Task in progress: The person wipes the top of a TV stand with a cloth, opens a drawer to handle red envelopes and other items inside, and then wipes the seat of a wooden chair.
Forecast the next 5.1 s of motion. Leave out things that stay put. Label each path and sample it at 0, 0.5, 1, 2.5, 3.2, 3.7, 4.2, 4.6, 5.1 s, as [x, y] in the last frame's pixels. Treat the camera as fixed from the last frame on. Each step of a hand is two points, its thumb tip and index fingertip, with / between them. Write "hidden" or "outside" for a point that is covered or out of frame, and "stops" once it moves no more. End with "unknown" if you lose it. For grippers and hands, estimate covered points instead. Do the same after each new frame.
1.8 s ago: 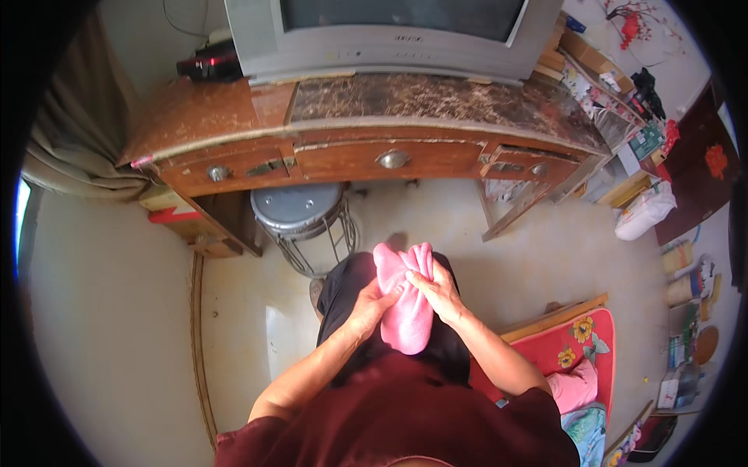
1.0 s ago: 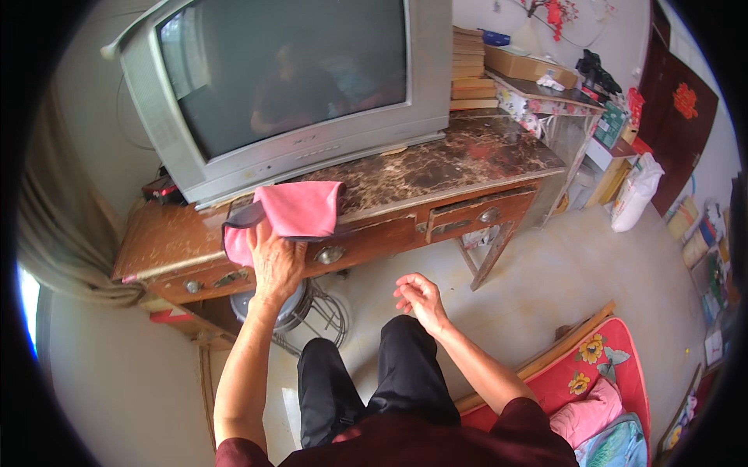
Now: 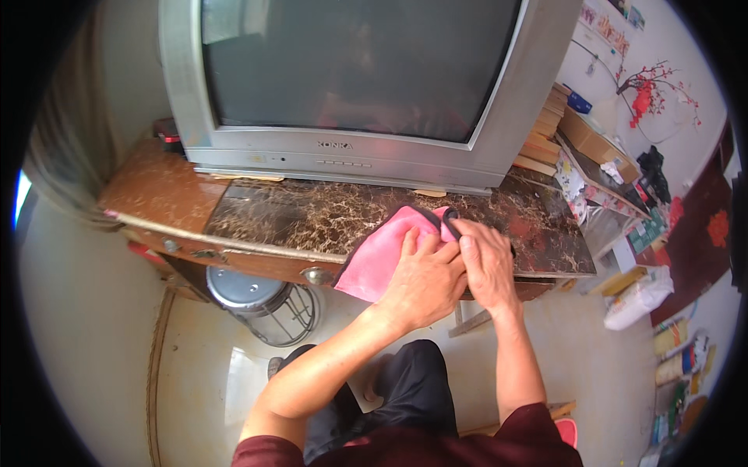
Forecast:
pink cloth: [395, 250] [356, 250] [387, 223] [420, 418] stops
wooden drawer with metal knob: [528, 290] [528, 290] [528, 290] [474, 294] [499, 329] stops
left hand: [465, 273]/[467, 255] [333, 186]/[322, 174] [395, 165]/[395, 145] [400, 386]/[403, 367] [446, 377]/[456, 366] [455, 380]/[455, 370] [473, 324]/[453, 310] [475, 322]/[459, 310] [483, 324]/[476, 322]
right hand: [466, 238]/[459, 220] [460, 241]/[466, 215] [419, 256]/[431, 227] [497, 309]/[488, 308] [499, 376]/[491, 380] [505, 318]/[515, 308] [501, 302]/[508, 307] [498, 301]/[501, 305] [503, 290]/[498, 300]

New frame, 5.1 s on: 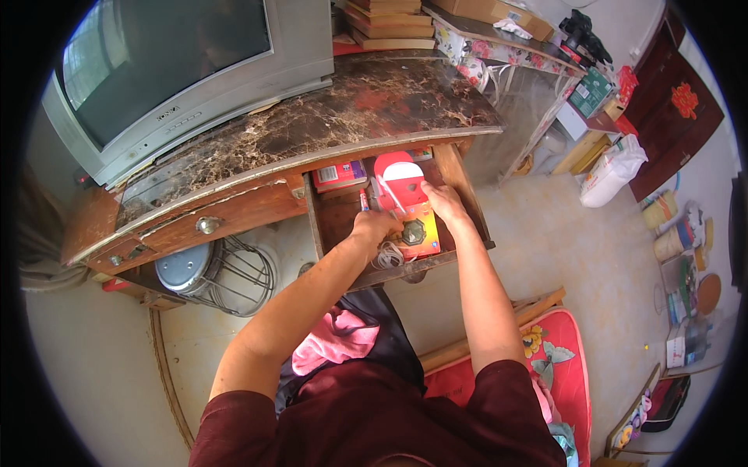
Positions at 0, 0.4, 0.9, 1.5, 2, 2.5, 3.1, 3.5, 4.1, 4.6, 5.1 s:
red envelopes: [404, 190] [405, 191] [403, 213] [377, 164] [412, 144] [420, 132] [414, 157] [461, 163] [406, 171] [311, 143] [227, 150]
yellow-orange packet: [413, 231] [415, 234] [404, 247] [388, 213] [404, 195] [388, 187] [374, 210] [359, 180] [334, 186] [248, 144] hidden
left hand: [403, 223]/[395, 223] [405, 235]/[397, 230] [391, 249]/[380, 240] [379, 193]/[380, 187] [388, 203]/[378, 194] [365, 186]/[366, 181] [363, 197]/[365, 192] [347, 187]/[347, 170] [351, 210]/[339, 183] [280, 164]/[264, 151] [204, 161]/[181, 134]
right hand: [420, 182]/[426, 196] [443, 160]/[425, 182] [423, 170]/[413, 186] [400, 202]/[393, 187] [425, 179]/[418, 167] [439, 161]/[430, 154] [436, 165]/[424, 150] [489, 153]/[512, 130] [439, 173]/[450, 148] [370, 187]/[391, 152] [430, 210]/[430, 202]

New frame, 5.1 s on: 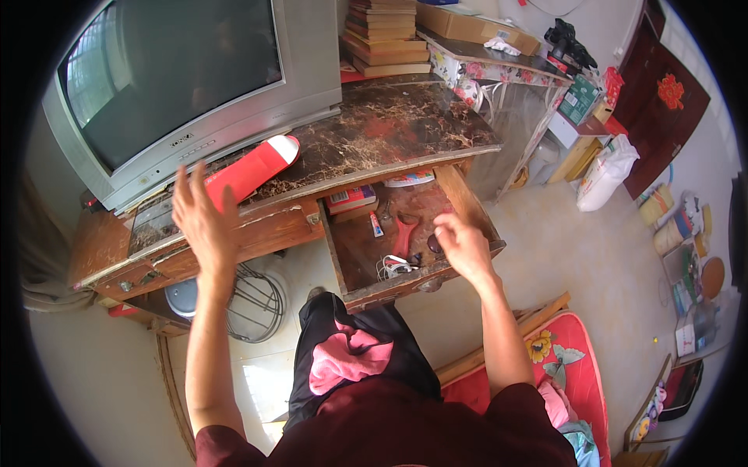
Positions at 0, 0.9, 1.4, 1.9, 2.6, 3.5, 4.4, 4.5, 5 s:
red plastic peeler: [403, 235] [402, 239] [417, 152] [349, 113] stops
coiled white earphones: [395, 267] [395, 267] [395, 267] [400, 270] [403, 271] [339, 137] stops
small dark round case: [435, 244] [435, 244] [435, 244] [435, 244] [427, 241] [439, 228] [367, 129] stops
slim white pen: hidden hidden hidden hidden hidden [413, 250] [413, 250] [409, 253] [397, 230]
left hand: [222, 187]/[199, 160] [415, 308]/[410, 280] [411, 287]/[404, 277] [392, 275]/[396, 271] [394, 280]/[389, 261] [382, 182]/[374, 153] [398, 306]/[405, 283] [398, 306]/[405, 283] [384, 270]/[383, 266]
right hand: [439, 228]/[438, 220] [395, 238]/[415, 212] [413, 145]/[423, 136] [427, 236]/[434, 228] [423, 250]/[431, 235] [434, 237]/[442, 220] [413, 228]/[412, 217] [423, 265]/[411, 246] [413, 250]/[418, 241]

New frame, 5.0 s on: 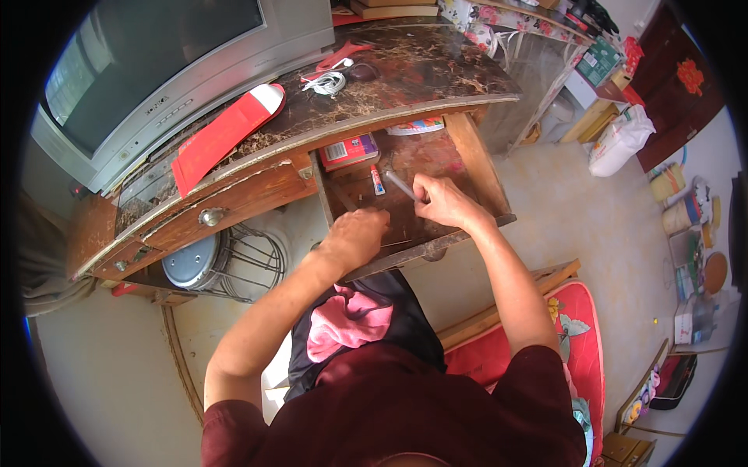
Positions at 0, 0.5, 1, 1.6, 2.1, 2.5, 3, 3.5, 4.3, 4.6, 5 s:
pink cloth: [348, 322] [348, 322] [348, 322] [348, 322] [348, 322] [348, 322] [360, 317] [359, 319] [441, 179] [437, 183] [416, 196]
slim white pen: [401, 184] [407, 171] [418, 144] [384, 150] [277, 36] [295, 101] stops
clear plastic ruler: [349, 205] [377, 203] [399, 201] [408, 213] [293, 108] [295, 109] stops
left hand: [385, 228]/[384, 224] [371, 234]/[375, 231] [388, 144]/[384, 147] [407, 155]/[412, 161] [298, 48]/[298, 55] [344, 111]/[334, 79] [348, 337]/[344, 317] [311, 286]/[315, 287] [412, 190]/[412, 176] [405, 189]/[403, 163] [399, 201]/[397, 200]
right hand: [418, 206]/[424, 196] [416, 190]/[422, 181] [422, 172]/[428, 164] [431, 177]/[429, 154] [432, 168]/[428, 160] [439, 163]/[437, 165] [431, 165]/[429, 166] [424, 169]/[422, 170] [431, 175]/[428, 152] [426, 192]/[432, 145] [421, 201]/[403, 187]

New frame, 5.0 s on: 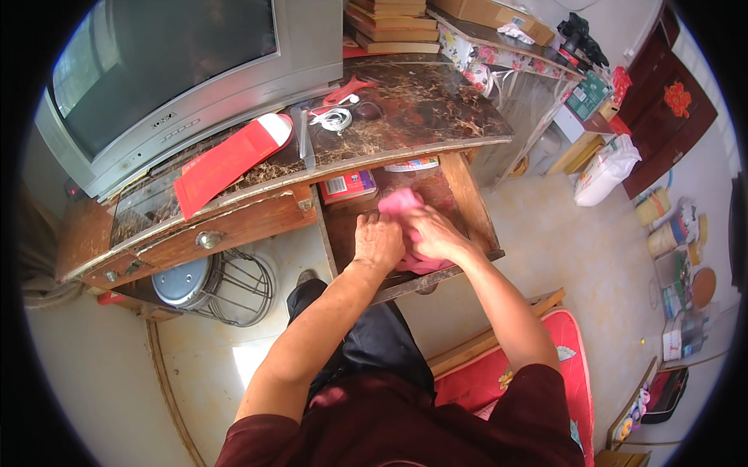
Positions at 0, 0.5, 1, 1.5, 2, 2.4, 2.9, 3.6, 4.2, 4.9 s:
pink cloth: [411, 231] [419, 213] [436, 225] [448, 207] [362, 221] [390, 226] [434, 228] [441, 223] [405, 231] [424, 242]
left hand: [393, 235]/[390, 233] [391, 222]/[388, 200] [385, 229]/[389, 204] [417, 249]/[415, 221] [411, 287]/[398, 294] [402, 282]/[391, 288] [403, 276]/[392, 270] [400, 269]/[377, 235] stops
right hand: [414, 235]/[398, 221] [411, 199]/[409, 180] [435, 221]/[434, 199] [459, 205]/[459, 187] [355, 234]/[345, 215] [391, 228]/[389, 215] [432, 238]/[439, 225] [467, 225]/[464, 216] [419, 228]/[403, 207] [444, 231]/[444, 235]

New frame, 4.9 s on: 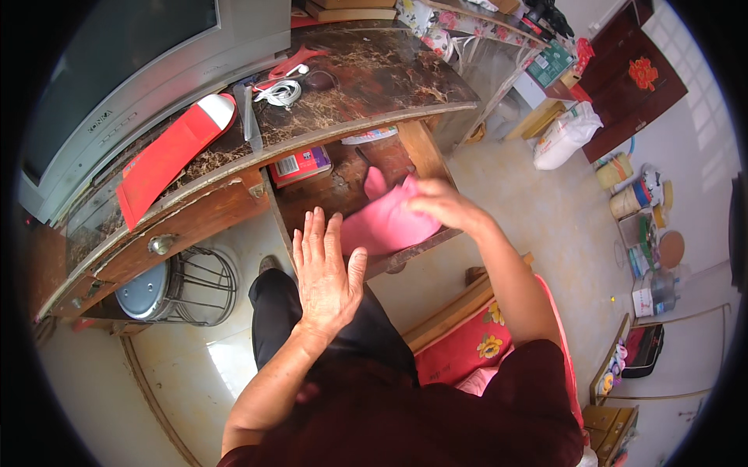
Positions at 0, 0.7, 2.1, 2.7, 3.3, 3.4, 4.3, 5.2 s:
pink cloth: [386, 218] [359, 233] [413, 223] [264, 213] [330, 257] [374, 222] [391, 178] [400, 170]
left hand: [359, 249]/[337, 217] [344, 223]/[343, 212] [426, 264]/[433, 250] [266, 216]/[258, 193] [325, 248]/[315, 218] [377, 232]/[350, 185] [366, 209]/[358, 190] [345, 135]/[341, 137]
right hand: [406, 204]/[406, 208] [441, 183]/[439, 174] [444, 173]/[431, 169] [381, 198]/[379, 184] [380, 227]/[369, 216] [396, 222]/[377, 199] [404, 166]/[398, 164] [425, 154]/[420, 152]

